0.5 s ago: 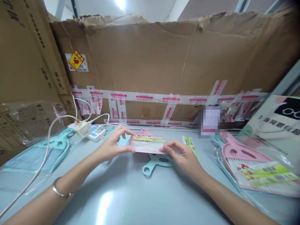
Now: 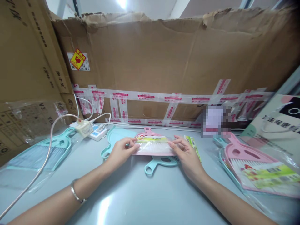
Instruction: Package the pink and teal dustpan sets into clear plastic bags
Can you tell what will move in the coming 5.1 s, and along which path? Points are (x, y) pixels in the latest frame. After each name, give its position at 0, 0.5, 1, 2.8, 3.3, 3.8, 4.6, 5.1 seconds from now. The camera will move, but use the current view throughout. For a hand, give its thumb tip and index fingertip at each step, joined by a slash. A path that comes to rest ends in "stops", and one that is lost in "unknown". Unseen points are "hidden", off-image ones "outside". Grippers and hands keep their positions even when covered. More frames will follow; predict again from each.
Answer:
bagged pink dustpan set: (151, 143) (152, 137) (153, 135) (261, 164) (263, 162) stops
teal hand brush: (161, 161) (161, 161) (161, 161) (161, 161) (161, 161) (161, 161) (168, 141) (174, 133)
teal dustpan: (117, 137) (117, 137) (117, 137) (117, 137) (117, 137) (117, 137) (117, 137) (128, 139)
left hand: (138, 145)/(132, 150) (140, 145)/(132, 136) (139, 143)/(134, 138) (142, 151)/(145, 147) (134, 141)/(141, 140) (150, 175)/(146, 172) (128, 140)/(123, 130) (112, 145)/(112, 139)
right hand: (170, 142)/(172, 146) (171, 145)/(177, 135) (171, 146)/(175, 132) (287, 167)/(296, 153) (234, 141)/(230, 130) (187, 143)/(191, 140) (175, 143)/(171, 140) (181, 136)/(179, 133)

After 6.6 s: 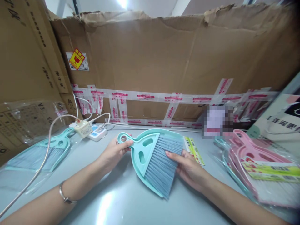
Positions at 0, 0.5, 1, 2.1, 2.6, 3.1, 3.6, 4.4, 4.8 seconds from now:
teal hand brush: (152, 158) (151, 157) (150, 156) (147, 165) (139, 160) (134, 155) (132, 155) stops
teal dustpan: (153, 156) (151, 154) (150, 158) (147, 165) (143, 163) (136, 157) (134, 157) (132, 155) (131, 155)
yellow-green label card: (195, 151) (195, 151) (195, 151) (195, 151) (195, 151) (195, 151) (190, 151) (125, 171) (116, 163)
left hand: (134, 140)/(132, 135) (133, 139)/(131, 141) (131, 138)/(129, 141) (135, 140)/(130, 142) (137, 140)/(134, 142) (129, 135)/(128, 141) (128, 135)/(128, 139) (125, 135)/(128, 137) (125, 136)/(127, 138)
right hand: (166, 152)/(162, 147) (166, 158)/(160, 148) (165, 164)/(163, 154) (139, 149)/(152, 149) (145, 134)/(151, 141) (189, 147)/(190, 139) (189, 146)/(184, 138) (141, 140)/(147, 140) (143, 135)/(147, 137)

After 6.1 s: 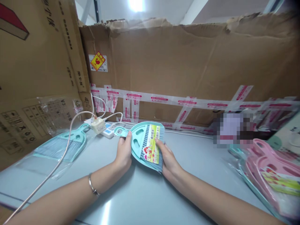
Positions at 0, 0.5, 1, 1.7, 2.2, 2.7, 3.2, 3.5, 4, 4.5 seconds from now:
teal hand brush: (144, 142) (153, 138) (168, 145) (194, 146) (178, 154) (165, 142) (165, 142) (165, 143) (166, 140) (165, 140)
teal dustpan: (144, 145) (154, 142) (168, 148) (194, 150) (180, 157) (165, 146) (167, 144) (167, 146) (168, 143) (167, 143)
yellow-green label card: (153, 144) (158, 143) (185, 152) (249, 155) (207, 152) (186, 141) (187, 143) (187, 144) (190, 144) (186, 145)
clear plastic bag: (60, 114) (60, 114) (59, 116) (129, 101) (149, 133) (151, 130) (159, 135) (157, 134) (159, 133) (161, 132)
left hand: (131, 132)/(133, 133) (130, 133)/(129, 132) (66, 120)/(51, 125) (109, 105)/(109, 109) (136, 129)/(138, 131) (133, 134)/(146, 127) (163, 142)/(160, 135) (148, 137)/(158, 136) (168, 149)/(158, 133) (165, 151)/(155, 132)
right hand: (153, 139)/(152, 139) (158, 141)/(155, 140) (172, 148)/(170, 146) (197, 148)/(193, 146) (184, 154)/(179, 152) (171, 143)/(167, 142) (171, 143)/(170, 142) (173, 144)/(172, 143) (175, 144)/(175, 144) (181, 139)/(184, 135)

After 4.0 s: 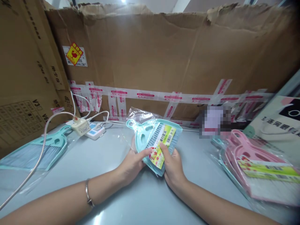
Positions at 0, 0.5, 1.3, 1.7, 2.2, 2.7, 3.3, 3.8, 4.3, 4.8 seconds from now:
teal hand brush: (152, 138) (151, 138) (155, 140) (152, 141) (153, 141) (149, 147) (146, 142) (151, 137) (155, 138) (160, 137)
teal dustpan: (154, 141) (153, 141) (156, 146) (152, 145) (153, 145) (150, 152) (147, 147) (153, 140) (156, 141) (161, 140)
yellow-green label card: (162, 146) (158, 146) (155, 144) (152, 147) (153, 145) (150, 153) (147, 147) (153, 139) (157, 141) (162, 139)
clear plastic bag: (144, 131) (147, 130) (153, 135) (153, 140) (153, 140) (150, 146) (148, 146) (155, 143) (159, 145) (162, 144)
left hand: (152, 148)/(144, 132) (150, 150)/(141, 131) (145, 142)/(144, 135) (142, 140)/(141, 141) (139, 141)/(142, 139) (145, 144)/(144, 142) (138, 139)/(142, 142) (140, 141)/(144, 138) (145, 140)/(146, 142) (148, 147)/(144, 150)
right hand: (160, 142)/(161, 141) (167, 136)/(170, 131) (163, 141)/(162, 140) (163, 146)/(159, 140) (162, 146)/(160, 145) (162, 144)/(161, 147) (162, 151)/(157, 143) (166, 141)/(167, 143) (157, 151)/(162, 142) (159, 147)/(168, 149)

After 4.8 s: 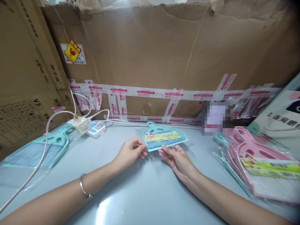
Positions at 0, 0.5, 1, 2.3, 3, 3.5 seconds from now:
teal hand brush: (160, 135) (161, 133) (154, 137) stops
teal dustpan: (162, 137) (163, 136) (154, 141) stops
yellow-green label card: (162, 137) (163, 135) (154, 139) (154, 140) (153, 141) (155, 141)
clear plastic bag: (163, 142) (163, 139) (154, 144) (154, 144) (154, 149) (150, 150)
left hand: (149, 145)/(145, 148) (148, 151)/(151, 144) (139, 135)/(139, 140) (139, 138)/(135, 132) (148, 164)/(146, 165) (143, 133)/(141, 133)
right hand: (159, 145)/(169, 147) (161, 140)/(154, 144) (163, 160)/(164, 147) (169, 138)/(172, 134) (165, 163)/(166, 151) (163, 165)/(155, 169)

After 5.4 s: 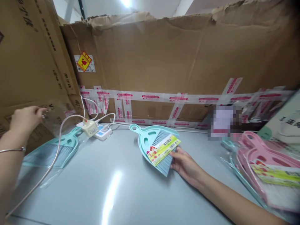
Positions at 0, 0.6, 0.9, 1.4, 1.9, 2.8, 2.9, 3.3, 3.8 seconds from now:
teal hand brush: (154, 143) (151, 143) (149, 142) (145, 143) (153, 157) (167, 157) (166, 154) (163, 146) (161, 139)
teal dustpan: (155, 147) (152, 147) (150, 146) (146, 147) (151, 162) (125, 156) (125, 156) (123, 150) (116, 153)
yellow-green label card: (163, 149) (161, 149) (169, 148) (197, 151) (192, 142) stops
right hand: (166, 152)/(169, 149) (169, 145)/(165, 147) (170, 143)/(170, 143) (194, 140)/(197, 136) (145, 147)/(146, 145) (159, 148)/(165, 151) (158, 147)/(165, 150) (156, 141)/(164, 145) (162, 143)/(159, 140)

